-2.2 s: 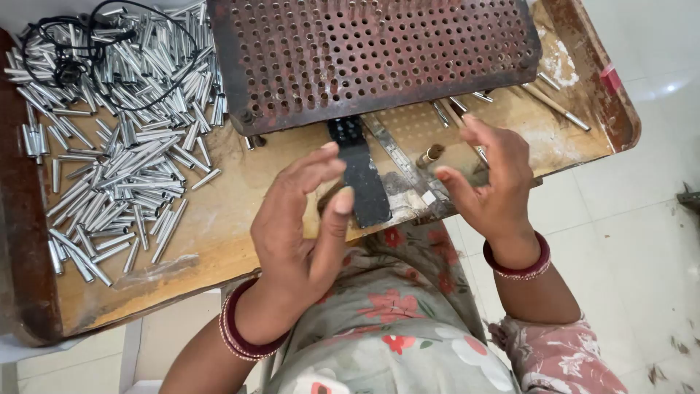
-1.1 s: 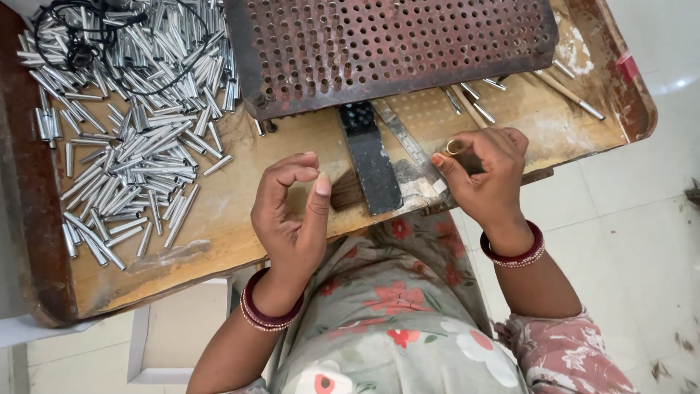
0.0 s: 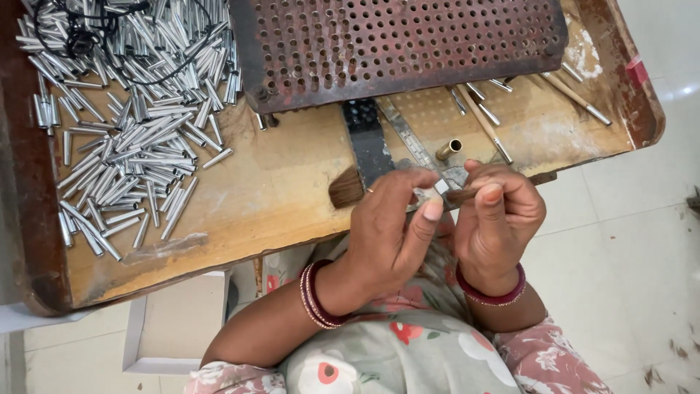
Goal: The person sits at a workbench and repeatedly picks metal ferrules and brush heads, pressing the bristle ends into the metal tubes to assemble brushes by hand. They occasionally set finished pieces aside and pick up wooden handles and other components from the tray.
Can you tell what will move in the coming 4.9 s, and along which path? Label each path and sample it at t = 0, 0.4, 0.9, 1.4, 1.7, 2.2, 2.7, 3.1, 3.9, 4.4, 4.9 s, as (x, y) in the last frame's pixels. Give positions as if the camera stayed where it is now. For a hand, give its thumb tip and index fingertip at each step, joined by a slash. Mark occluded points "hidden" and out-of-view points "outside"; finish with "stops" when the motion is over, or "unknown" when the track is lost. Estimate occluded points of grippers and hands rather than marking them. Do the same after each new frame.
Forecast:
metal-tipped wooden stick: (483, 124) (483, 124) (483, 124) (483, 124) (483, 124) (483, 124) (483, 124) (483, 124) (483, 124) (486, 119) (434, 241)
silver metal ferrule: hidden hidden hidden hidden (390, 215) (421, 231) (419, 234) (414, 237) (397, 226) (346, 202) (347, 197)
tuft of brown bristles: (460, 196) (459, 214) (439, 218) (469, 200) (432, 210) (438, 229) hidden hidden hidden hidden hidden
left hand: (437, 203)/(433, 176) (439, 213)/(433, 221) (403, 204)/(397, 201) (204, 123)/(189, 103) (357, 234)/(376, 201) (391, 233)/(409, 218) (393, 236)/(406, 223) (400, 238)/(400, 228) (395, 230)/(398, 217) (351, 208)/(349, 192) (347, 203)/(349, 186)
right hand: (495, 194)/(479, 194) (446, 231)/(449, 192) (464, 214)/(470, 207) (478, 203)/(487, 189) (464, 209)/(459, 194) (452, 225)/(444, 219) (423, 243)/(437, 223) (427, 243)/(441, 220) (452, 204)/(455, 202) (513, 144)/(520, 148) (474, 243)/(485, 235)

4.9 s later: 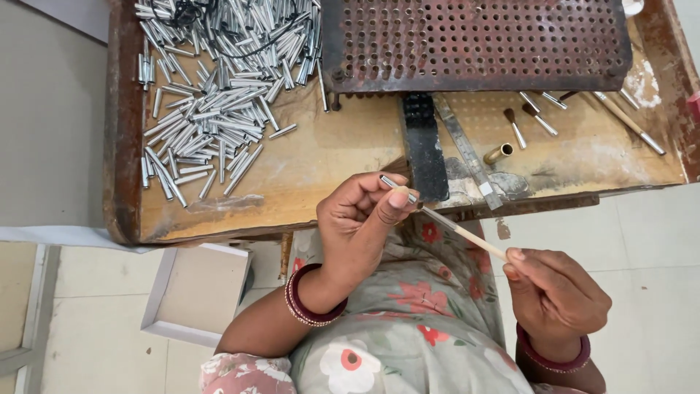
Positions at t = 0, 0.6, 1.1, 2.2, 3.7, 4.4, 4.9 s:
metal-tipped wooden stick: (476, 240) (546, 150) (550, 135) stops
silver metal ferrule: (398, 188) (418, 203) (457, 250) (458, 244) (585, 136) stops
tuft of brown bristles: hidden (397, 193) (441, 240) (451, 232) (568, 119) stops
left hand: (396, 195)/(398, 181) (415, 210)/(419, 207) (448, 245)/(449, 228) (452, 249)/(451, 247) (401, 200)/(397, 172) (376, 205)/(366, 162) (391, 203)/(389, 191)
right hand: (508, 256)/(520, 249) (579, 188)/(577, 181) (457, 253)/(465, 235) (447, 268)/(458, 261) (466, 188)/(472, 174) (397, 194)/(398, 183) (405, 192)/(413, 191)

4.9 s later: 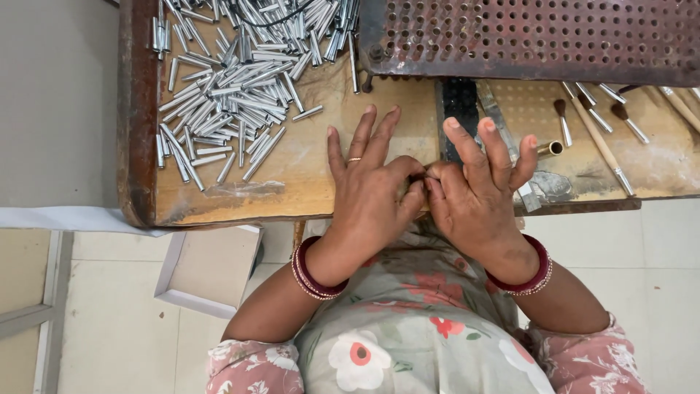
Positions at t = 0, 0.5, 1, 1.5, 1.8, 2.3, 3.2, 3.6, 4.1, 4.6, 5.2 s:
small brass cup: (548, 149) (548, 149) (548, 149) (555, 144) (546, 154) (556, 146) (565, 146) (564, 148) (557, 148) (563, 146) (563, 146)
tuft of brown bristles: (423, 175) (479, 203) (524, 199) (554, 146) (552, 151) (565, 141) (564, 143) (562, 144) (561, 143) (574, 189) (544, 214)
left hand: (417, 186)/(416, 174) (479, 204)/(464, 211) (475, 201)/(472, 207) (539, 174)/(568, 88) (531, 158)/(575, 92) (534, 181)/(577, 88) (413, 137)/(404, 136) (417, 141)/(406, 137) (427, 144)/(418, 138) (528, 185)/(531, 161) (537, 208)/(529, 219)
right hand: (432, 176)/(441, 175) (480, 203)/(499, 208) (531, 194)/(535, 194) (571, 137)/(572, 142) (562, 144)/(567, 142) (530, 188)/(606, 119) (530, 154)/(559, 148) (527, 156)/(557, 149) (556, 137)/(569, 136) (618, 195)/(594, 190) (527, 225)/(535, 203)

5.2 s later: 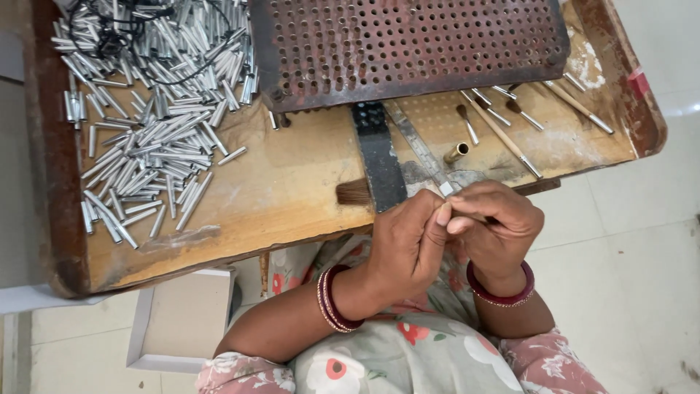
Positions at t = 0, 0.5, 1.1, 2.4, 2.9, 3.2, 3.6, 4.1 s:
metal-tipped wooden stick: (502, 136) (502, 136) (502, 136) (502, 136) (502, 136) (502, 136) (509, 116) (458, 235)
silver metal ferrule: (232, 155) (304, 185) (414, 229) (418, 230) (426, 234) (439, 238) (384, 203) (364, 192)
tuft of brown bristles: (459, 212) (486, 204) (445, 221) (446, 228) (440, 234) hidden hidden hidden
left hand: (449, 209)/(448, 219) (253, 154)/(258, 140) (395, 234)/(405, 209) (407, 231)/(410, 222) (422, 238)/(419, 226) (421, 242)/(427, 229) (389, 210)/(389, 199) (362, 196)/(365, 181)
right hand: (451, 224)/(456, 203) (504, 203)/(505, 199) (464, 218)/(460, 207) (444, 264)/(454, 209) (442, 299)/(442, 205) (456, 277)/(462, 213) (515, 129)/(531, 117) (479, 237)/(491, 229)

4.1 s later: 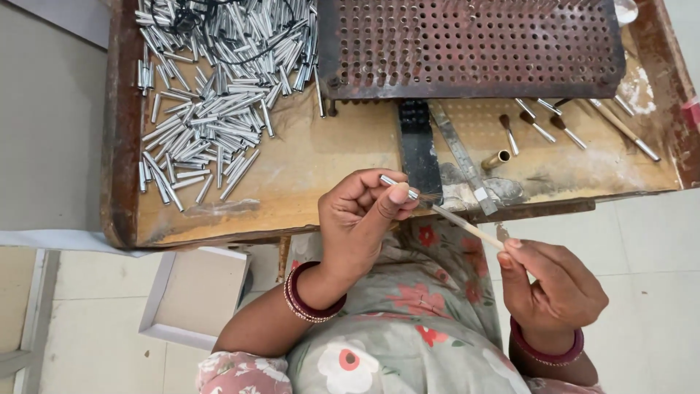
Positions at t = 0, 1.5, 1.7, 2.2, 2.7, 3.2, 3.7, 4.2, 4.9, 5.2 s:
metal-tipped wooden stick: (487, 238) (522, 150) stops
silver metal ferrule: (398, 187) (455, 250) (457, 253) (444, 235) (475, 246) (494, 225) (535, 113) stops
tuft of brown bristles: hidden (439, 235) (440, 238) (438, 220) (471, 230) (488, 202) (513, 104) stops
left hand: (396, 190)/(400, 178) (433, 232)/(438, 227) (431, 230)/(436, 231) (449, 244)/(452, 244) (469, 247)/(475, 232) (466, 264)/(454, 240) (389, 177)/(391, 159) (423, 211)/(392, 152) (385, 213)/(380, 187) (389, 208)/(386, 196)
right hand: (505, 245)/(519, 239) (454, 255)/(463, 239) (452, 258)/(468, 244) (446, 257)/(454, 253) (479, 251)/(491, 242) (505, 229)/(504, 217) (554, 159)/(566, 148) (429, 206)/(433, 192) (397, 198)/(405, 195) (401, 197)/(410, 198)

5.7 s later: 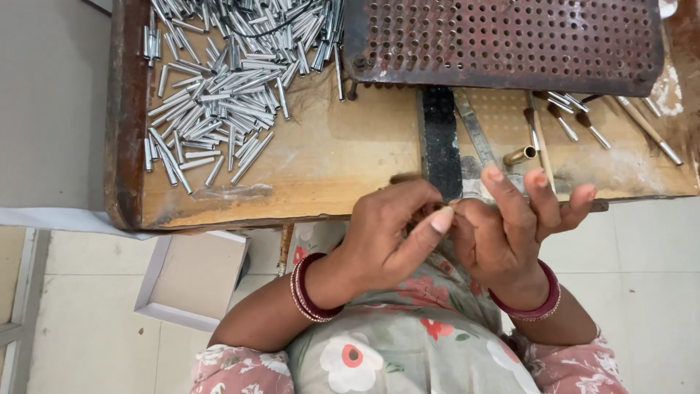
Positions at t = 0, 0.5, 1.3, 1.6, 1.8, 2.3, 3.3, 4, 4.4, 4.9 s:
small brass cup: (520, 155) (520, 155) (520, 155) (524, 154) (522, 160) (525, 152) (534, 150) stops
tuft of brown bristles: (446, 207) (458, 221) (538, 173) (529, 155) (527, 160) (534, 147) stops
left hand: (442, 213)/(433, 206) (448, 216)/(443, 221) (458, 231)/(446, 225) (511, 203)/(523, 141) (511, 184)/(539, 113) (490, 172)/(505, 93) (374, 142)/(372, 157) (366, 146)/(358, 139) (366, 143)/(359, 135) (370, 148)/(362, 138)
right hand: (455, 213)/(470, 213) (466, 221)/(473, 213) (561, 181)/(556, 180) (544, 149)/(546, 153) (542, 152)/(546, 155) (512, 195)/(562, 128) (508, 153)/(534, 147) (509, 154)/(530, 146) (511, 154)/(534, 147) (507, 159)/(538, 150)

